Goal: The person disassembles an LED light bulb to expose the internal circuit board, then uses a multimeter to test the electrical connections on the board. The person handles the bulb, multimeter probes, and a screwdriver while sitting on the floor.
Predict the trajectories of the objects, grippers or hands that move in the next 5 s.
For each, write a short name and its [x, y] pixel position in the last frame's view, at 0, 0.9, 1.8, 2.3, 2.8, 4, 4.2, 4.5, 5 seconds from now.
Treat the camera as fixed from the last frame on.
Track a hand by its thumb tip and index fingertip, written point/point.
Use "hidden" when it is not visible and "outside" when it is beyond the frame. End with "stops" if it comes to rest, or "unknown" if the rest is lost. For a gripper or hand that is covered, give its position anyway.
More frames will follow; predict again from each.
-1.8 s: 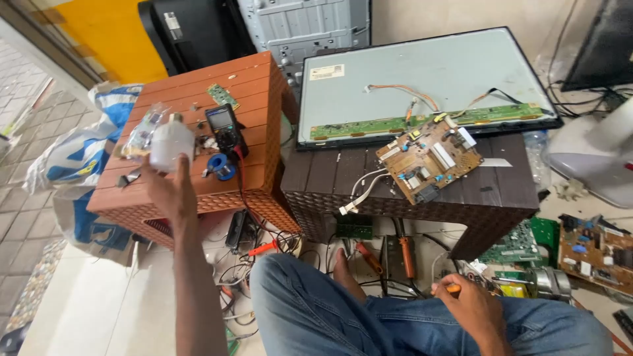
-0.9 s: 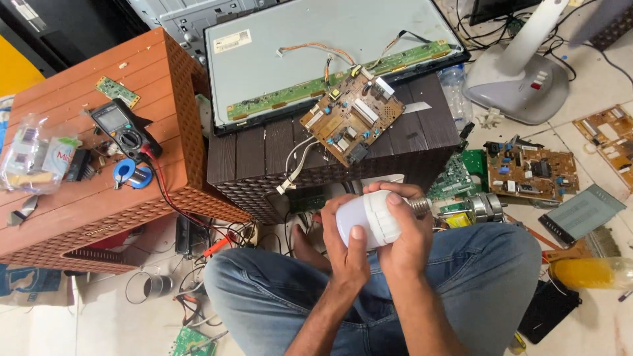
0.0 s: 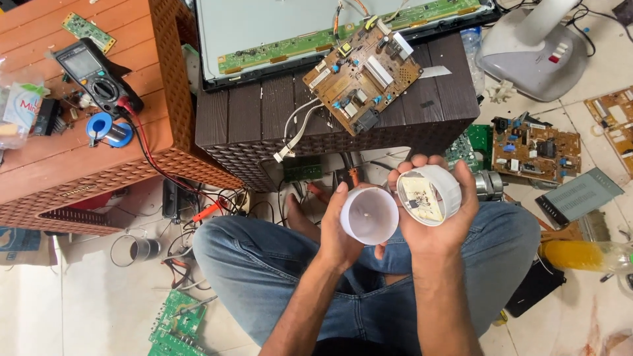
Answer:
white bulb diffuser dome: [370, 216] [366, 219] [364, 199] [328, 198] [255, 106] [248, 107] stops
bulb base with LED board: [429, 194] [436, 197] [421, 205] [417, 209] [416, 217] [383, 204] [381, 203] [366, 199] [357, 193]
left hand: [338, 183]/[379, 189] [335, 189]/[383, 191] [346, 204]/[361, 156] [293, 210]/[322, 152] [262, 128]/[239, 75] [374, 206]/[374, 199] [373, 200]/[371, 196] [357, 184]/[355, 184] [335, 167]/[337, 175]
right hand: [464, 164]/[435, 159] [465, 169]/[441, 166] [446, 181]/[422, 175] [442, 183]/[419, 180] [440, 190]/[416, 186] [411, 173]/[378, 177] [408, 174]/[379, 180] [397, 182]/[366, 183] [389, 203]/[376, 205]

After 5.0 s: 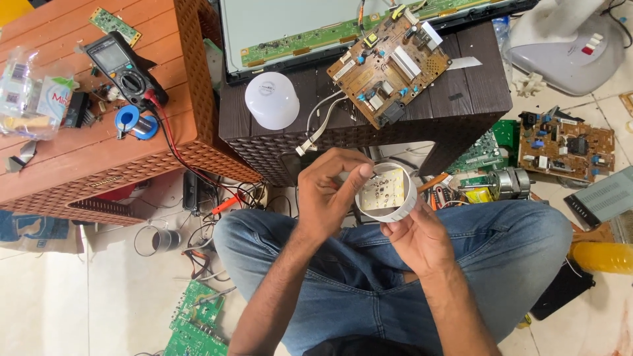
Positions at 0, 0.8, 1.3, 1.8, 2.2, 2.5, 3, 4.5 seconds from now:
bulb base with LED board: [387, 192] [380, 160] [352, 87] [336, 70] [319, 62] [323, 64] [346, 73] [321, 68]
left hand: [367, 166]/[368, 174] [383, 184]/[357, 128] [333, 111]/[332, 61] [353, 99]/[305, 42] [346, 86]/[295, 41] [344, 89]/[296, 44] [350, 97]/[312, 43] [342, 92]/[281, 53]
right hand: [417, 204]/[403, 205] [411, 198]/[391, 187] [443, 204]/[430, 199] [427, 204]/[416, 203] [422, 203]/[411, 202] [421, 203]/[411, 203] [393, 120]/[384, 116] [433, 182]/[435, 195]

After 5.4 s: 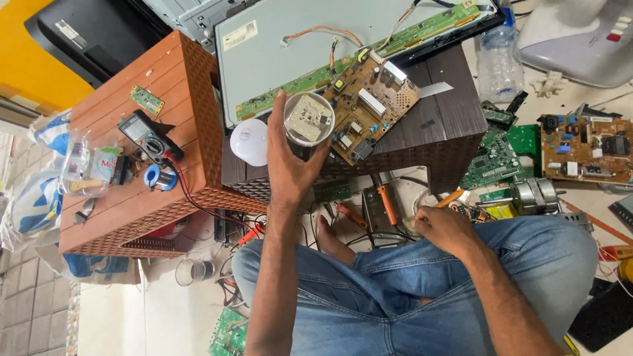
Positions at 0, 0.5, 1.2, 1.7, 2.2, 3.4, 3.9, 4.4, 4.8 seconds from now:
bulb base with LED board: [309, 119] [294, 124] [293, 126] [289, 128] [296, 134] [262, 148] [323, 214] [325, 220] [334, 219]
left hand: [328, 141]/[280, 95] [320, 140]/[284, 103] [317, 140]/[284, 113] [308, 138]/[287, 118] [291, 130]/[293, 125] [275, 173]/[250, 122] [343, 254]/[291, 184] [340, 252]/[296, 190] [345, 250]/[304, 190]
right hand: [417, 224]/[422, 228] [418, 227]/[423, 230] [417, 228]/[423, 233] [416, 229]/[424, 233] [418, 230]/[424, 232] [400, 227]/[392, 223] [367, 214]/[346, 200] [353, 246]/[337, 208] [345, 246]/[344, 191]

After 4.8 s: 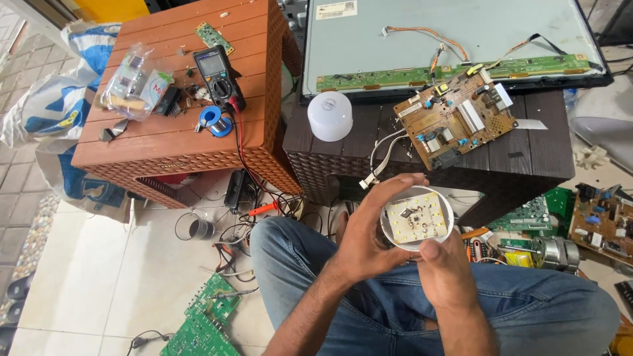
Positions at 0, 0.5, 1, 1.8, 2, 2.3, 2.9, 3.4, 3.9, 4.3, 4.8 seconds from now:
bulb base with LED board: [416, 219] [407, 214] [339, 230] [304, 215] [307, 203] [304, 206] [372, 111] [371, 101] stops
red-orange soldering iron: [263, 209] [263, 209] [263, 209] [263, 209] [263, 209] [263, 209] [263, 209] [263, 209] [263, 209] [263, 209] [268, 193]
left hand: [429, 252]/[411, 181] [411, 251]/[396, 178] [349, 255]/[328, 204] [318, 230]/[289, 201] [321, 217]/[298, 195] [320, 219]/[286, 186] [364, 141]/[366, 77] [360, 152]/[383, 79] [255, 158]/[256, 158] [251, 209]/[251, 201] [261, 200]/[264, 193]
right hand: [424, 249]/[414, 195] [414, 242]/[404, 199] [377, 263]/[359, 241] [353, 248]/[351, 253] [354, 248]/[353, 253] [356, 248]/[355, 255] [357, 247]/[357, 256] [357, 249]/[358, 257] [358, 245]/[357, 252] [363, 236]/[359, 240] [379, 229]/[374, 227]

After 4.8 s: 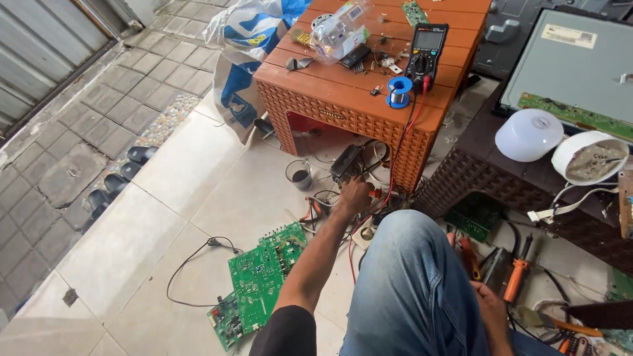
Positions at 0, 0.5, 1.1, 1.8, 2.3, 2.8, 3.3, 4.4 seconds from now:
red-orange soldering iron: [374, 194] [370, 190] [351, 207] [347, 216] [339, 197] [330, 201] [355, 206] [386, 223]
orange soldering iron: [515, 279] [515, 279] [515, 279] [515, 279] [515, 279] [515, 279] [515, 270] outside
left hand: [367, 197]/[372, 192] [363, 184]/[365, 187] [349, 211]/[346, 215] [350, 224]/[343, 223] [341, 206]/[338, 204] [339, 206]/[336, 200] [356, 215]/[348, 200] [479, 198]/[490, 178]
right hand: [471, 288]/[464, 283] [471, 290]/[463, 289] [470, 287]/[462, 283] [487, 290]/[480, 284] [482, 284]/[477, 285] [477, 284]/[470, 281] [495, 285]/[491, 285] outside

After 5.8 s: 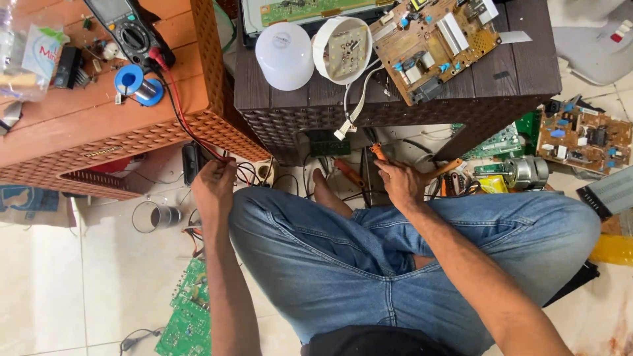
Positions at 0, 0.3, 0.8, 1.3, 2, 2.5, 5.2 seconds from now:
orange soldering iron: [380, 154] [377, 157] [384, 166] [386, 167] [395, 178] stops
red and black multimeter probes: [226, 163] [227, 162] [229, 161] [223, 159] [227, 160] [342, 257] [296, 140]
left hand: [236, 163]/[233, 171] [231, 162]/[232, 171] [237, 161]/[237, 171] [222, 158]/[226, 154] [176, 134]/[186, 118] [362, 249]/[374, 263] [273, 153]/[275, 132]
right hand: [380, 172]/[375, 162] [376, 180]/[377, 168] [387, 184]/[384, 182] [377, 179]/[378, 171] [265, 220]/[256, 197] [322, 184]/[299, 178] [605, 136]/[605, 133]

